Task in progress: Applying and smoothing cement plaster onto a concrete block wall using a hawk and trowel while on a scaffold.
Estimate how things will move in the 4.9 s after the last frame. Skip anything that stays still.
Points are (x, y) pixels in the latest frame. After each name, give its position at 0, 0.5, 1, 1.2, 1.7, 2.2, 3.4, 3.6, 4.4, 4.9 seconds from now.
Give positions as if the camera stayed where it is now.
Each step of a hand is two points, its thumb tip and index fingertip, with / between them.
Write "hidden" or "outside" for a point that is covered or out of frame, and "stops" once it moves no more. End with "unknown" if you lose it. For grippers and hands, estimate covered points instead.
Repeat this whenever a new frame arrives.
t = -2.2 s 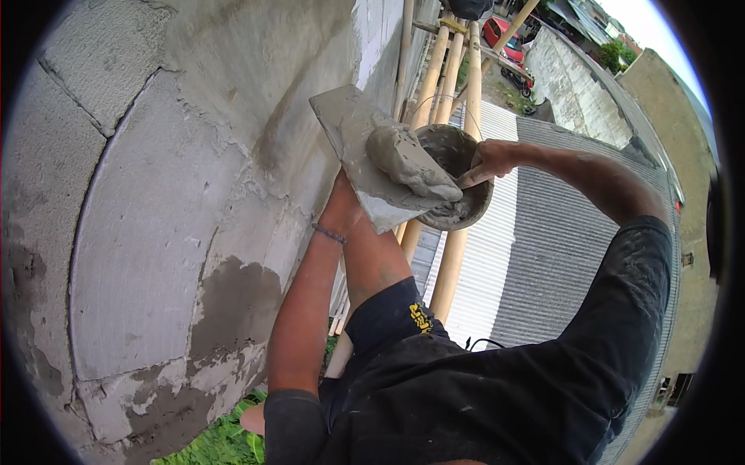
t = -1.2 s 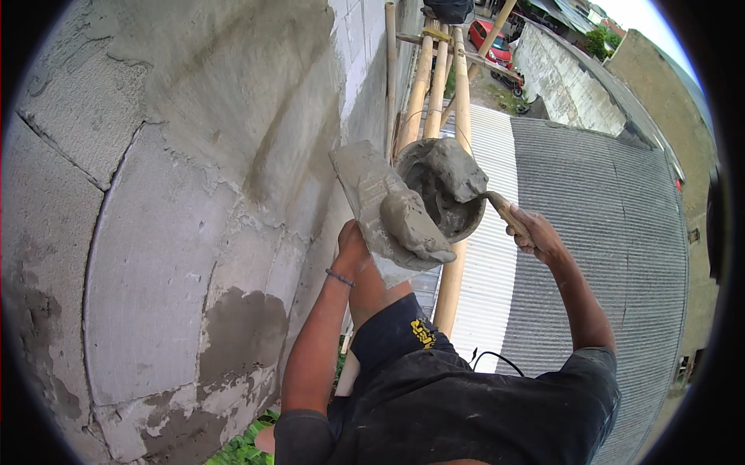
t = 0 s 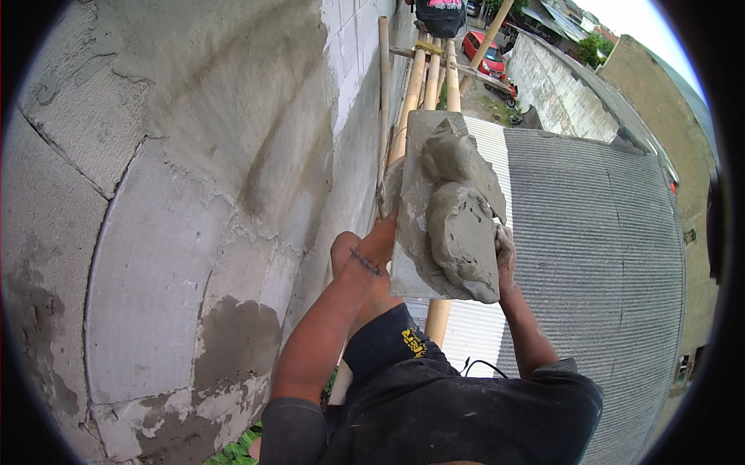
large rectangular plastering float with black handle: (445, 207) (444, 198) (440, 194) (460, 177) (425, 210) (318, 340) (304, 397) (306, 391) (294, 381) (281, 383)
small trowel with wooden handle: (497, 215) (501, 213) (502, 202) (492, 247) (468, 219) (451, 217) (444, 237) stops
left hand: (417, 210)/(424, 200) (424, 202)/(429, 192) (440, 209)/(440, 185) (464, 187)/(467, 176) (444, 225)/(439, 206) (343, 352)/(329, 332) (332, 383)/(315, 384) (336, 381)/(321, 379) (302, 378)/(294, 377) (292, 384)/(283, 385)
right hand: (482, 244)/(499, 230) (497, 260)/(510, 248) (496, 257)/(507, 243) (489, 265)/(499, 252) (482, 223)/(490, 217) (463, 213)/(474, 202) (330, 377)/(314, 366) (324, 368)/(312, 360) (304, 360)/(300, 353) (301, 360)/(300, 356)

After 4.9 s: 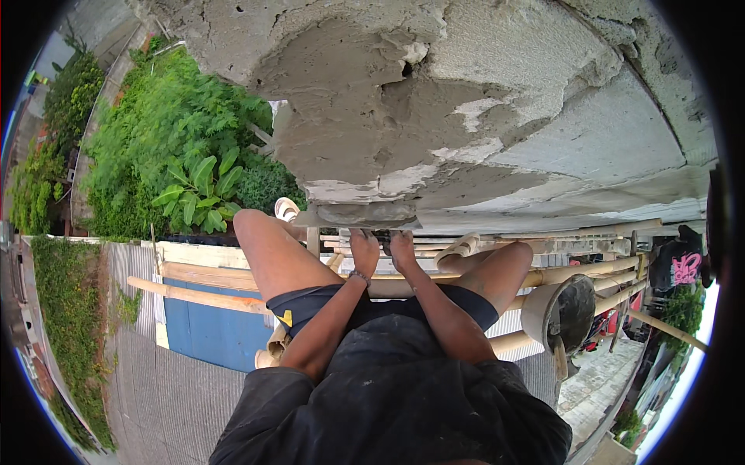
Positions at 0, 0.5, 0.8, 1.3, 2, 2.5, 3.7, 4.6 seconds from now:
large rectangular plastering float with black handle: (359, 216) (361, 212) (364, 207) (368, 197) (377, 162) (528, 120) (372, 223) (383, 213)
left hand: (369, 233)/(362, 222) (370, 215)/(360, 219) (372, 210)/(360, 214) (375, 203)/(380, 212) (386, 174)/(400, 189) (488, 178)/(518, 163) (382, 232)/(383, 229) (395, 224)/(395, 214)
right hand: (392, 232)/(395, 229) (397, 220)/(397, 221) (403, 216)/(404, 219) (415, 207)/(416, 213) (455, 188)/(450, 193) (580, 230)/(574, 198) (406, 224)/(405, 227) (431, 218)/(429, 218)

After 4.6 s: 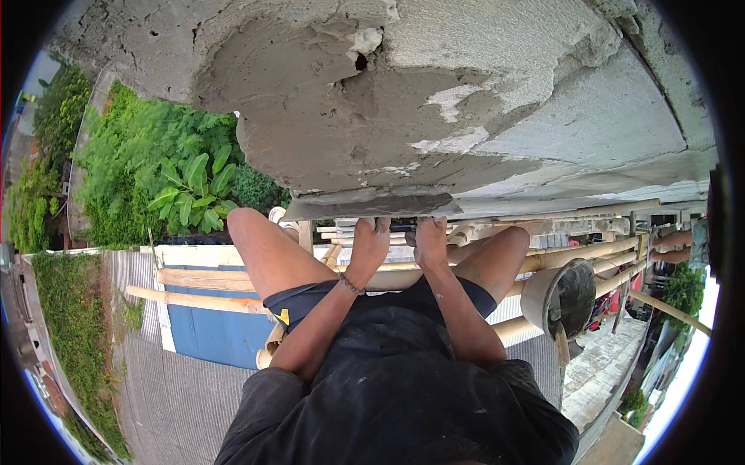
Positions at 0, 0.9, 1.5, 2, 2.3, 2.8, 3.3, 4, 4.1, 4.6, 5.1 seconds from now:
large rectangular plastering float with black handle: (372, 206) (400, 143) (384, 233) (370, 220) (372, 215) (374, 203) (404, 210) (378, 218) (375, 215) (381, 213) (395, 202)
left hand: (385, 216)/(384, 206) (448, 186)/(426, 183) (395, 262)/(399, 248) (377, 229)/(382, 234) (379, 222)/(381, 223) (389, 211)/(386, 213) (428, 248)/(431, 231) (384, 225)/(388, 230) (387, 225)/(388, 230) (394, 221)/(393, 224) (410, 215)/(409, 211)
right hand: (422, 207)/(420, 208) (500, 177)/(493, 177) (422, 249)/(428, 230) (400, 219)/(401, 214) (403, 214)/(403, 214) (414, 211)/(414, 209) (464, 231)/(474, 212) (409, 213)/(407, 214) (409, 212)/(406, 212) (415, 212)/(414, 213) (442, 209)/(440, 205)

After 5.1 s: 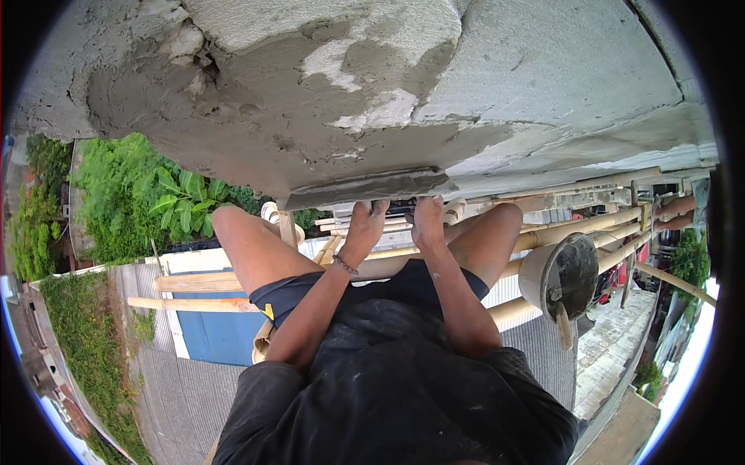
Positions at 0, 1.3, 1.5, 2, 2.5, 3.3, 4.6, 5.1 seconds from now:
large rectangular plastering float with black handle: (370, 188) (392, 199) (395, 193) (404, 181) (465, 114) (386, 215) (358, 206) (355, 201)
left hand: (385, 201)/(386, 196) (408, 208)/(408, 208) (410, 203)/(410, 201) (426, 190)/(419, 190) (539, 142)/(514, 160) outside/(538, 445) (370, 213)/(371, 208) (368, 212)/(369, 206)
right hand: (422, 191)/(419, 187) (428, 196)/(425, 195) (428, 195)/(425, 194) (449, 181)/(442, 186) (545, 140)/(535, 138) (439, 223)/(436, 216) (386, 205)/(380, 204) (388, 192)/(382, 191)

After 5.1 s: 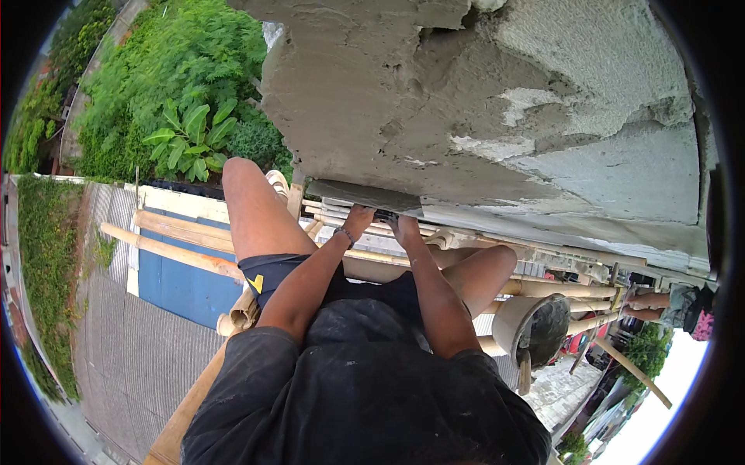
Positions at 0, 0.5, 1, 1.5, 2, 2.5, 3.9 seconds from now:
large rectangular plastering float with black handle: (365, 198) (367, 198) (371, 190) (395, 182) (470, 156) (400, 227) (412, 205)
left hand: (375, 212)/(377, 207) (379, 211)/(381, 204) (389, 201)/(392, 200) (406, 195)/(404, 200) (489, 203)/(482, 185) (392, 252)/(402, 240) (424, 219)/(426, 214)
right hand: (400, 200)/(394, 196) (401, 206)/(401, 201) (419, 207)/(417, 203) (442, 204)/(431, 198) (536, 215)/(526, 196) (443, 239)/(443, 226) (449, 211)/(447, 205)

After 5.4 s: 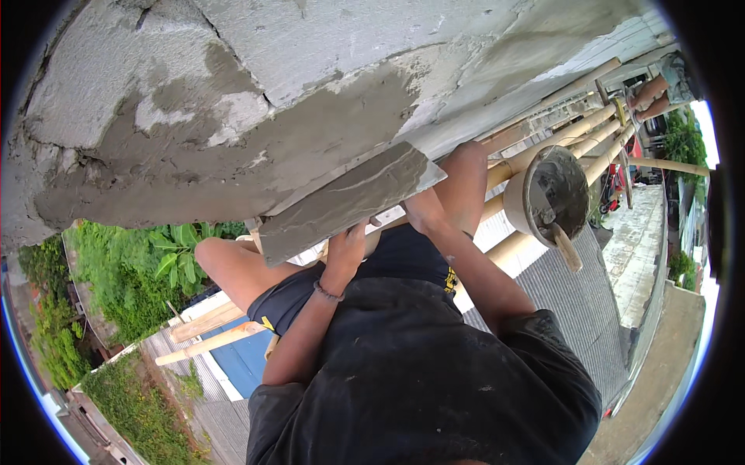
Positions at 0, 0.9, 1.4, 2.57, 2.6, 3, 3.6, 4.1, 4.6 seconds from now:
large rectangular plastering float with black handle: (352, 202) (353, 174) (349, 165) (355, 97) (352, 94) (318, 23) (333, 194) (326, 190) (323, 186)
left hand: (370, 223)/(369, 204) (372, 185)/(366, 172) (366, 164)/(366, 168) (393, 88)/(405, 107) (396, 84)/(407, 103) (414, 60)/(422, 44) (345, 208)/(340, 194) (337, 198)/(338, 192) (336, 196)/(337, 190)
right hand: (395, 174)/(391, 158) (388, 153)/(385, 153) (392, 154)/(389, 154) (437, 82)/(420, 81) (440, 77)/(422, 76) (486, 46)/(465, 9) (363, 176)/(364, 169) (357, 170)/(356, 164) (358, 174)/(359, 170)

